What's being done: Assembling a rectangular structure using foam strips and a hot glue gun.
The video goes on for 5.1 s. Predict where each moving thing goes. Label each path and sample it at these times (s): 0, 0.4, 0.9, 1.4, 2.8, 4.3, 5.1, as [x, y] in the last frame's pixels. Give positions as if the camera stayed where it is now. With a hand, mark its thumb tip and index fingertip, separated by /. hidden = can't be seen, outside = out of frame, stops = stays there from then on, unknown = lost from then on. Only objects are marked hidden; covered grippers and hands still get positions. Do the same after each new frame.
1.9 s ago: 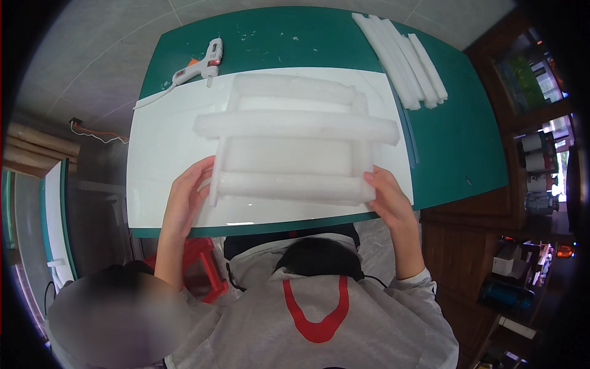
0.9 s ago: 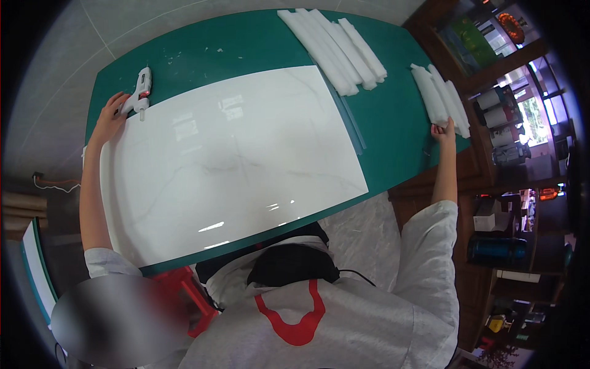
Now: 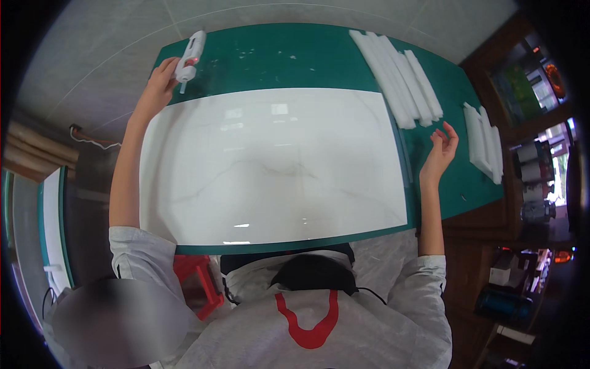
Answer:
white hot glue gun: [187, 61] [251, 70] [304, 80] [295, 81] [288, 80] stops
left hand: [173, 81]/[181, 59] [232, 90]/[239, 70] [288, 94]/[293, 80] [276, 90]/[284, 76] [233, 186]/[234, 182] [219, 167]/[214, 171] [221, 170]/[219, 173]
right hand: [437, 134]/[445, 124] [411, 128]/[414, 119] [398, 130]/[401, 120] [399, 132]/[400, 122] [415, 125]/[409, 125] [432, 115]/[433, 110] [423, 120]/[430, 111]

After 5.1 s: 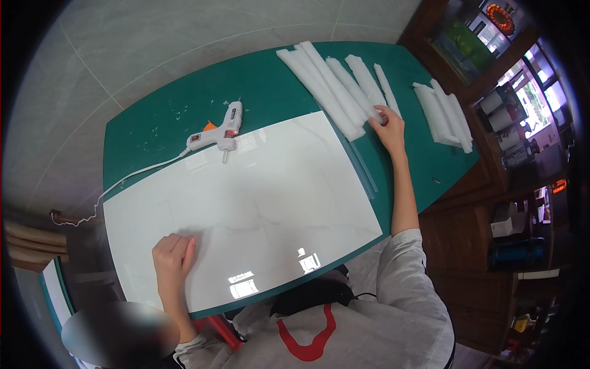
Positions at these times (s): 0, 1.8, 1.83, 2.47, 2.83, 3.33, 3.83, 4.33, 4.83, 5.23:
long white foam strip: [355, 89] [428, 61] [424, 59] [272, 184] [255, 211] [252, 214] [246, 204] [252, 207] [242, 200] [244, 200]
left hand: [190, 240]/[189, 243] [194, 239]/[189, 247] [194, 239]/[189, 247] [204, 245]/[178, 213] [205, 255]/[190, 230] [193, 254]/[183, 230] [170, 251]/[166, 225] [169, 257]/[167, 227] [180, 246]/[172, 225] [186, 248]/[176, 226]
right hand: [373, 119]/[377, 107] [425, 113]/[421, 107] [424, 112]/[419, 106] [352, 169]/[335, 152] [331, 196]/[302, 152] [321, 208]/[303, 198] [322, 181]/[319, 183] [368, 112]/[357, 113] [360, 159]/[332, 159] [323, 172]/[326, 171]

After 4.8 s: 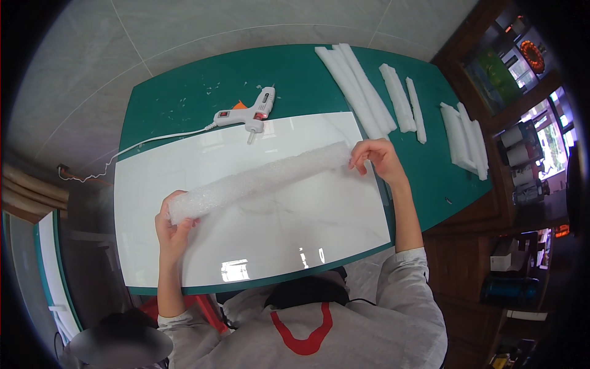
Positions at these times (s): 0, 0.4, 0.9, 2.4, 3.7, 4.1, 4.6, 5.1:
long white foam strip: [262, 180] [262, 182] [260, 181] [257, 183] [257, 152] stops
left hand: [189, 216]/[184, 194] [194, 219]/[188, 196] [194, 219]/[187, 196] [197, 219]/[190, 195] [195, 194]/[185, 161] [179, 181]/[178, 171] [173, 180]/[175, 178] [167, 177]/[171, 177]
right hand: [384, 161]/[355, 157] [344, 169]/[347, 169] [345, 161]/[346, 162] [407, 119]/[408, 110] [334, 138]/[332, 115] [335, 139]/[337, 117] [344, 138]/[343, 122] [350, 138]/[348, 125]

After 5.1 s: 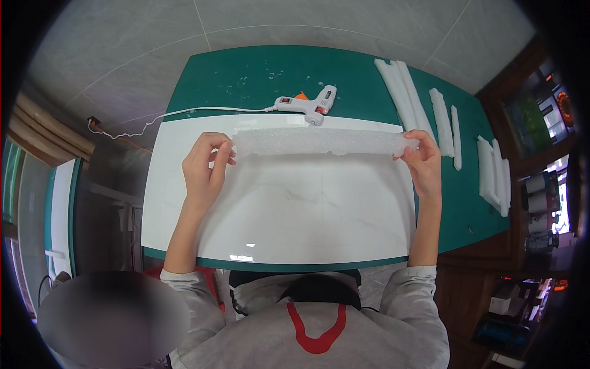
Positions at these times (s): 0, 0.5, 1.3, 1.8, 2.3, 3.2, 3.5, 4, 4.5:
long white foam strip: [324, 141] [323, 141] [389, 84] [383, 88] [379, 91] [382, 92] [382, 93] [381, 94] [373, 100]
left hand: [226, 144]/[229, 145] [223, 141]/[226, 144] [167, 127]/[173, 121] [177, 126]/[177, 115] [183, 132]/[183, 125] [183, 131]/[177, 133] [180, 129]/[169, 120] [182, 131]/[172, 121] [186, 133]/[178, 121]
right hand: [406, 148]/[404, 137] [408, 146]/[405, 136] [448, 134]/[447, 123] [444, 133]/[441, 123] [441, 134]/[437, 124] [442, 134]/[439, 124] [441, 134]/[438, 124] [441, 135]/[437, 125] [436, 134]/[433, 125]

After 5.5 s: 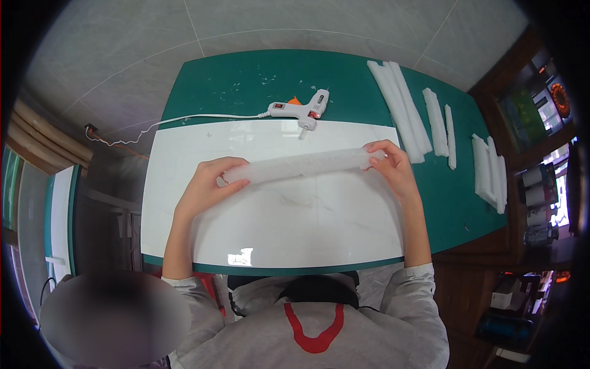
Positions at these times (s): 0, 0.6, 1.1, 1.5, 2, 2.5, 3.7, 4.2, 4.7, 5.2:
long white foam strip: [302, 165] [304, 168] [308, 164] [309, 161] [309, 159] [310, 161] [309, 163] [308, 159] [338, 155] [375, 105]
left hand: [245, 184]/[244, 168] [247, 187]/[247, 170] [247, 187]/[247, 170] [246, 185]/[245, 169] [246, 185]/[245, 168] [246, 186]/[245, 169] [248, 187]/[246, 170] [243, 179]/[249, 163] [259, 203]/[263, 168] [264, 217]/[262, 193]
right hand: [371, 161]/[369, 153] [369, 171]/[368, 161] [378, 167]/[372, 153] [374, 164]/[371, 144] [374, 165]/[371, 138] [372, 162]/[371, 137] [370, 161]/[371, 142] [366, 163]/[366, 146] [408, 155]/[410, 145] [440, 142]/[435, 133]

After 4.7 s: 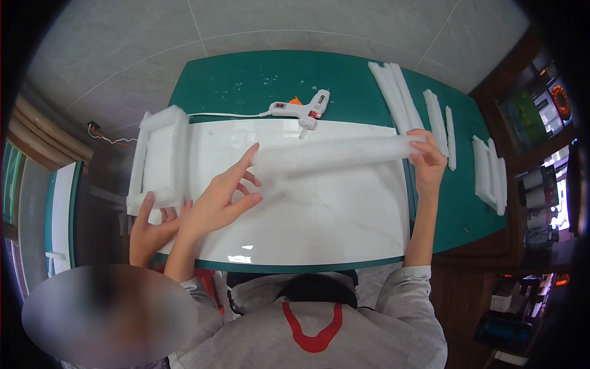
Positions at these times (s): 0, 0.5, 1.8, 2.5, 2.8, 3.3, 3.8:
long white foam strip: [337, 154] [375, 105] [393, 116] [416, 108] [418, 103] [342, 109] [293, 180]
rectangular white foam frame: [161, 160] [161, 160] [181, 176] [182, 191] [199, 179] [286, 188] [291, 193]
left hand: [258, 199]/[263, 165] [264, 213]/[262, 190] [189, 222]/[192, 191] [153, 230]/[129, 220] [168, 210]/[142, 189] [245, 198]/[225, 166] [215, 186]/[221, 168]
right hand: [407, 154]/[409, 144] [439, 142]/[435, 132] [440, 139]/[434, 132] [439, 139]/[432, 133] [439, 139]/[433, 131] [414, 142]/[410, 134] [354, 182]/[357, 171]

